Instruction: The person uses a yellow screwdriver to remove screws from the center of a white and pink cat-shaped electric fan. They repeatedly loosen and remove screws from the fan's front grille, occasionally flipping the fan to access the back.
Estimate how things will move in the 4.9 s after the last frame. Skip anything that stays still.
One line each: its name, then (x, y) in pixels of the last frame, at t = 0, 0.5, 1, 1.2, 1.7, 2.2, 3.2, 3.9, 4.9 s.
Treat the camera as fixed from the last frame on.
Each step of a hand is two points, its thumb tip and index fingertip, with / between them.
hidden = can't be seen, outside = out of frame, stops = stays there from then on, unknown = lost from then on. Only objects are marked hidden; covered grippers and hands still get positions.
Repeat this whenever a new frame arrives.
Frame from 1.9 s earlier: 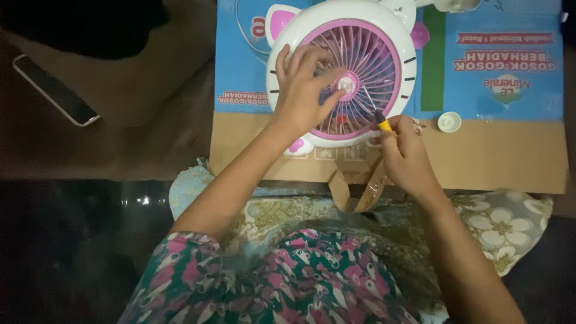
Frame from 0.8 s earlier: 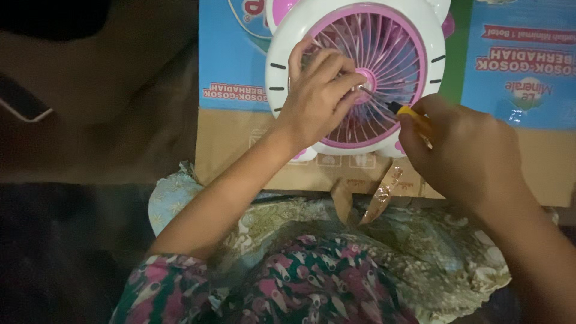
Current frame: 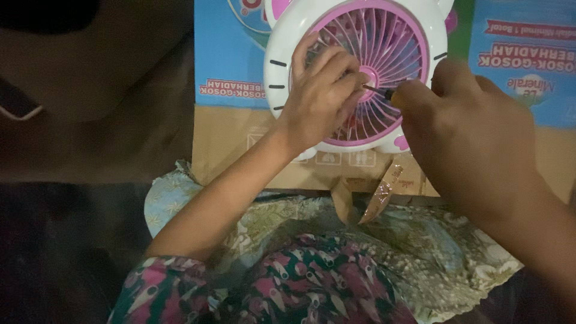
yellow-handled screwdriver: (394, 95) (394, 98) (400, 87) (405, 82) (398, 76) (395, 82) (409, 81) (404, 78) (386, 78)
left hand: (361, 92)/(366, 81) (361, 94)/(365, 83) (359, 95)/(364, 84) (359, 99)/(365, 83) (356, 97)/(364, 82) (371, 96)/(385, 71) (392, 91)/(406, 65) (389, 89)/(400, 60) (380, 89)/(399, 52)
right hand: (414, 110)/(408, 98) (399, 106)/(435, 121) (383, 79)/(406, 60) (390, 82)/(429, 62) (398, 90)/(424, 33) (401, 99)/(388, 65) (413, 101)/(435, 64) (421, 83)/(446, 63) (409, 85)/(408, 69)

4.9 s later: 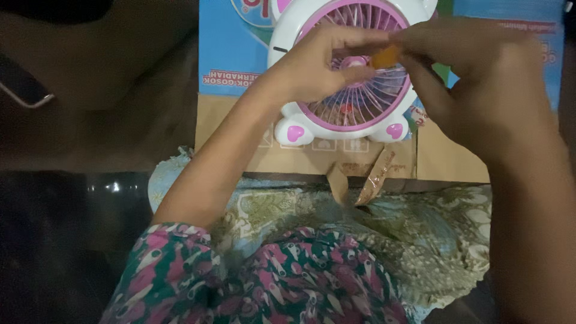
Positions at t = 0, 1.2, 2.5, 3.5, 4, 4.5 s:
yellow-handled screwdriver: (383, 59) (386, 58) (454, 89) (410, 81) (401, 79) (386, 70)
small metal screw: hidden hidden (411, 70) (360, 71) stops
left hand: (377, 73)/(393, 38) (377, 73)/(388, 45) (399, 75)/(409, 65) (361, 85)/(364, 73) (362, 80)/(364, 75) (367, 84)/(367, 72)
right hand: (405, 59)/(404, 43) (388, 62)/(416, 36) (504, 99)/(483, 99) (443, 87)/(447, 82) (418, 87)/(426, 73) (413, 93)/(393, 74)

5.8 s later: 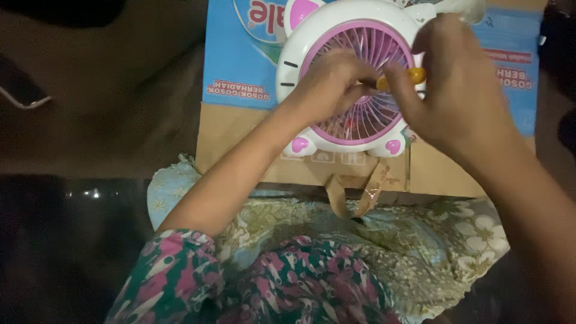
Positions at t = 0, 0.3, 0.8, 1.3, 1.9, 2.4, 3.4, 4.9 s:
yellow-handled screwdriver: (389, 81) (387, 81) (385, 76) (393, 83) (385, 87) (401, 81) (399, 74) (398, 72)
left hand: (371, 95)/(377, 82) (369, 89)/(377, 64) (371, 95)/(367, 84) (366, 92)/(382, 75) (383, 112)/(390, 72) (399, 100)/(403, 81) (394, 86)/(391, 68) (387, 87)/(407, 56)
right hand: (389, 73)/(416, 52) (386, 83)/(397, 72) (385, 91)/(399, 69) (399, 101)/(400, 77) (385, 85)/(399, 75) (402, 85)/(429, 75) (411, 81)/(413, 63) (403, 81)/(411, 66)

